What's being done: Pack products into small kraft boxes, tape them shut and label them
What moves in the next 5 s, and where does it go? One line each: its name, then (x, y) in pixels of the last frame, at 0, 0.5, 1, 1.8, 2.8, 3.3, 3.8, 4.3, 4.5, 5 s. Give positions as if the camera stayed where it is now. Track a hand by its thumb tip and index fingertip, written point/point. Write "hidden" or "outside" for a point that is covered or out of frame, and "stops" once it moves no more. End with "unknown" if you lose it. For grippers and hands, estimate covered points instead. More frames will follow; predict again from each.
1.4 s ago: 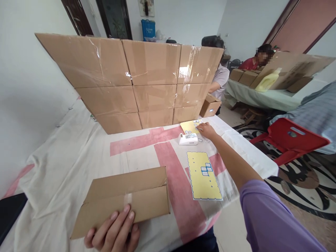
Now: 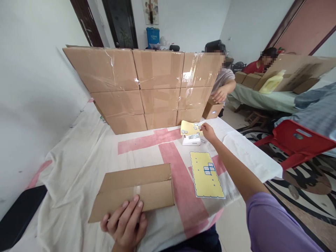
small kraft box with purple product: (134, 190) (134, 190) (135, 191) (132, 191) (137, 189) (140, 191) (142, 188) (146, 189) stops
small blue-edged label: (197, 127) (178, 172) (174, 186) (175, 185) hidden hidden hidden hidden hidden hidden
left hand: (140, 209)/(142, 205) (138, 210)/(139, 205) (138, 212)/(138, 207) (137, 214)/(136, 207) (140, 212)/(142, 205) (129, 192)/(131, 179) (134, 183)/(138, 178) (137, 181)/(140, 176) stops
right hand: (201, 125)/(202, 129) (181, 172)/(178, 174) (178, 190)/(174, 188) (177, 195)/(175, 189) (178, 203)/(178, 200) (163, 166)/(158, 162) (166, 175)/(156, 179) (167, 177)/(158, 182) (168, 173)/(159, 179) (167, 177)/(160, 182)

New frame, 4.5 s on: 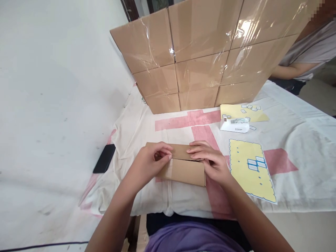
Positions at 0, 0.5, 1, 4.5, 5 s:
small kraft box: hidden hidden hidden (142, 79) (129, 85)
left hand: (171, 155)/(173, 153) (171, 156)/(173, 153) (174, 155)/(171, 154) (143, 96)/(143, 97) unknown
right hand: (200, 156)/(190, 160) (199, 159)/(191, 162) (200, 160)/(192, 163) (138, 89)/(138, 87) (126, 96)/(126, 96)

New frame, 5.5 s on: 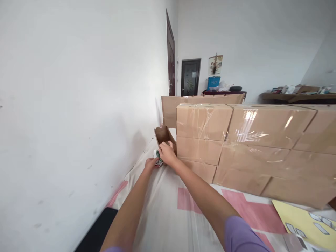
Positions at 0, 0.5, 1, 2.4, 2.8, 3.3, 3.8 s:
small kraft box: (165, 139) (165, 204) outside outside outside outside outside
right hand: (159, 149)/(159, 151) (200, 214)/(201, 221) outside outside outside outside outside

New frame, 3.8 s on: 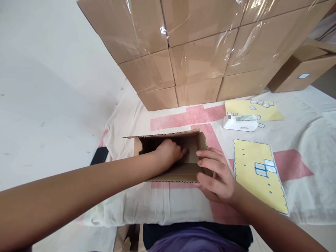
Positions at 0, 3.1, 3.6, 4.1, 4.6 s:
small kraft box: (169, 157) (162, 146) (160, 146) (163, 143) (166, 151)
right hand: (201, 175)/(196, 180) (197, 163)/(197, 147) (197, 164)/(197, 146) (196, 160)/(202, 135) (191, 164)/(185, 146)

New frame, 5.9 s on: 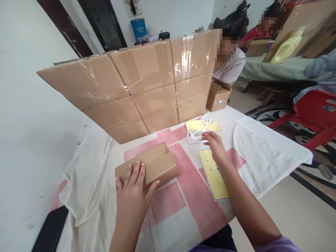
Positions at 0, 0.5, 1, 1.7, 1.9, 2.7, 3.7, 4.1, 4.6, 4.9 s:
small kraft box: (149, 169) (138, 175) stops
left hand: (155, 180)/(145, 164) (206, 182)/(208, 161) (196, 141)/(183, 131) (192, 135)/(191, 136) (192, 135)/(193, 138) (183, 136)/(184, 137) (181, 138)/(182, 140) stops
right hand: (204, 136)/(203, 136) (196, 135)/(193, 136) (192, 135)/(191, 136) (190, 134)/(193, 136) (190, 133)/(193, 136) (200, 142)/(197, 133) stops

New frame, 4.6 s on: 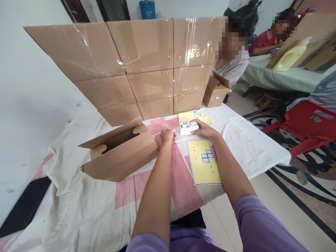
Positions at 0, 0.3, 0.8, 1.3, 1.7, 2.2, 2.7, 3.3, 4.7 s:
small kraft box: (121, 152) (121, 152) (121, 152) (121, 152) (121, 152) (121, 152) (121, 152) (121, 152) (112, 148)
strip of clear tape: (177, 132) (177, 131) (176, 132) (176, 132) (177, 133) (177, 132) (177, 131) (171, 147) (115, 127)
left hand: (173, 126)/(172, 128) (174, 127)/(173, 128) (175, 127)/(173, 129) (175, 127)/(173, 129) (176, 127)/(174, 128) (176, 128)/(173, 128) (175, 127)/(172, 128) (166, 143)/(163, 151) (91, 152)/(74, 136)
right hand: (192, 132)/(190, 124) (192, 133)/(190, 124) (192, 133)/(190, 124) (192, 133)/(190, 124) (192, 132)/(190, 124) (192, 132)/(190, 124) (192, 132)/(190, 125) (193, 130)/(193, 114) (117, 133)/(124, 139)

